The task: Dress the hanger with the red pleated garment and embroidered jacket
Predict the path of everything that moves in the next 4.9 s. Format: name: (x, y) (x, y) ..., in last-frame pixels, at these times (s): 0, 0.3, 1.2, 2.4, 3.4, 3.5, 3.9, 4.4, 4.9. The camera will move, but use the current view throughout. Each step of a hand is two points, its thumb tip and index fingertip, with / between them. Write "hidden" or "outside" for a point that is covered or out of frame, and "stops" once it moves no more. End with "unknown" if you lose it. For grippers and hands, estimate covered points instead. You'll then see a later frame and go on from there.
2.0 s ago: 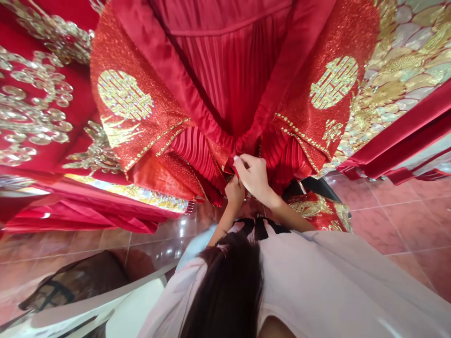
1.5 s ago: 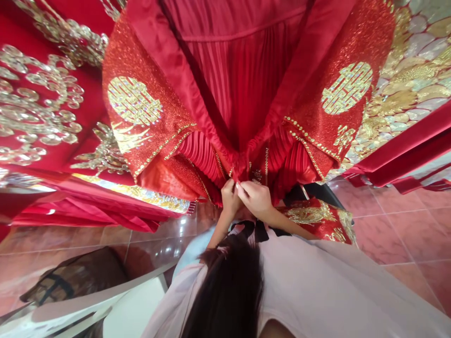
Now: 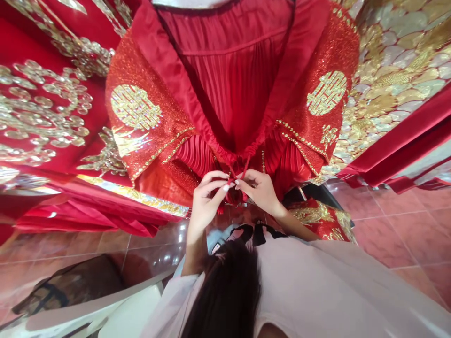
red pleated skirt with gold embroidery: (233, 120) (231, 125) (232, 125) (229, 132) (232, 138) (231, 139) (227, 139) (232, 142) (232, 141)
left hand: (228, 185)/(232, 187) (237, 172)/(227, 176) (204, 194)/(199, 197) (71, 93)/(97, 113) (233, 112)/(233, 108) (232, 105)/(223, 98) (144, 20)/(118, 44) (202, 47)/(192, 49) (209, 52)/(202, 63)
right hand: (235, 181)/(236, 184) (236, 185)/(240, 191) (244, 177)/(243, 179) (334, 88)/(327, 95) (242, 96)/(244, 109) (242, 89)/(247, 98) (308, 38)/(313, 31) (220, 30)/(218, 33) (222, 53)/(208, 32)

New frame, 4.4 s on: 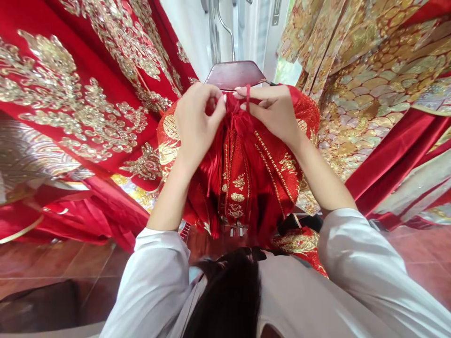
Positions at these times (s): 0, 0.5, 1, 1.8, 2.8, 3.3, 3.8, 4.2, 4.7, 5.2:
red pleated skirt with gold embroidery: (237, 161) (238, 161) (239, 162) (239, 161) (242, 157) (243, 157) (242, 156) (241, 156) (241, 152) (242, 160)
left hand: (227, 105)/(220, 106) (230, 108)/(224, 112) (235, 124)/(234, 125) (221, 114)/(215, 124) (194, 97)/(189, 110) (201, 106)/(189, 121) (201, 100)/(193, 112) (191, 81)/(181, 101) (188, 108)/(183, 108) (237, 143)/(236, 145)
right hand: (239, 101)/(237, 100) (237, 109)/(231, 98) (238, 121)/(238, 126) (254, 113)/(262, 118) (295, 80)/(309, 100) (301, 91)/(309, 102) unknown

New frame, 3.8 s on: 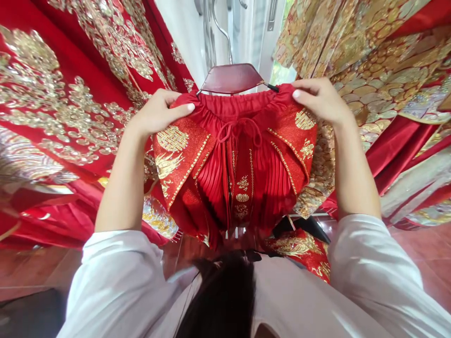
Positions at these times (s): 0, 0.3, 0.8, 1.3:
left hand: (194, 102)/(186, 114) (183, 83)/(174, 102) (181, 110)/(176, 110) (232, 146)/(231, 148)

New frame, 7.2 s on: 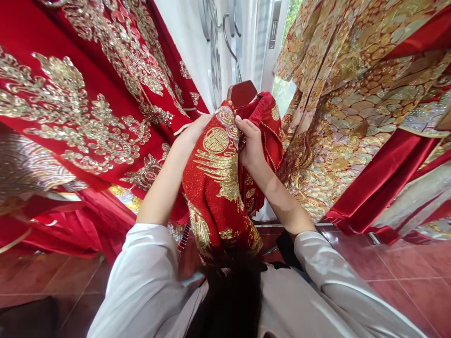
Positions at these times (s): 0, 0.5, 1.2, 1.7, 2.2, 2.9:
red pleated skirt with gold embroidery: (266, 136) (266, 136) (255, 174) (256, 170) (256, 172) (257, 175)
red jacket with gold phoenix embroidery: (218, 183) (190, 181) (195, 176) stops
right hand: (234, 119)/(225, 130) (201, 125)/(198, 125) (233, 113)/(235, 119) (230, 118)/(224, 119) (229, 119)/(232, 127) (242, 106)/(238, 113)

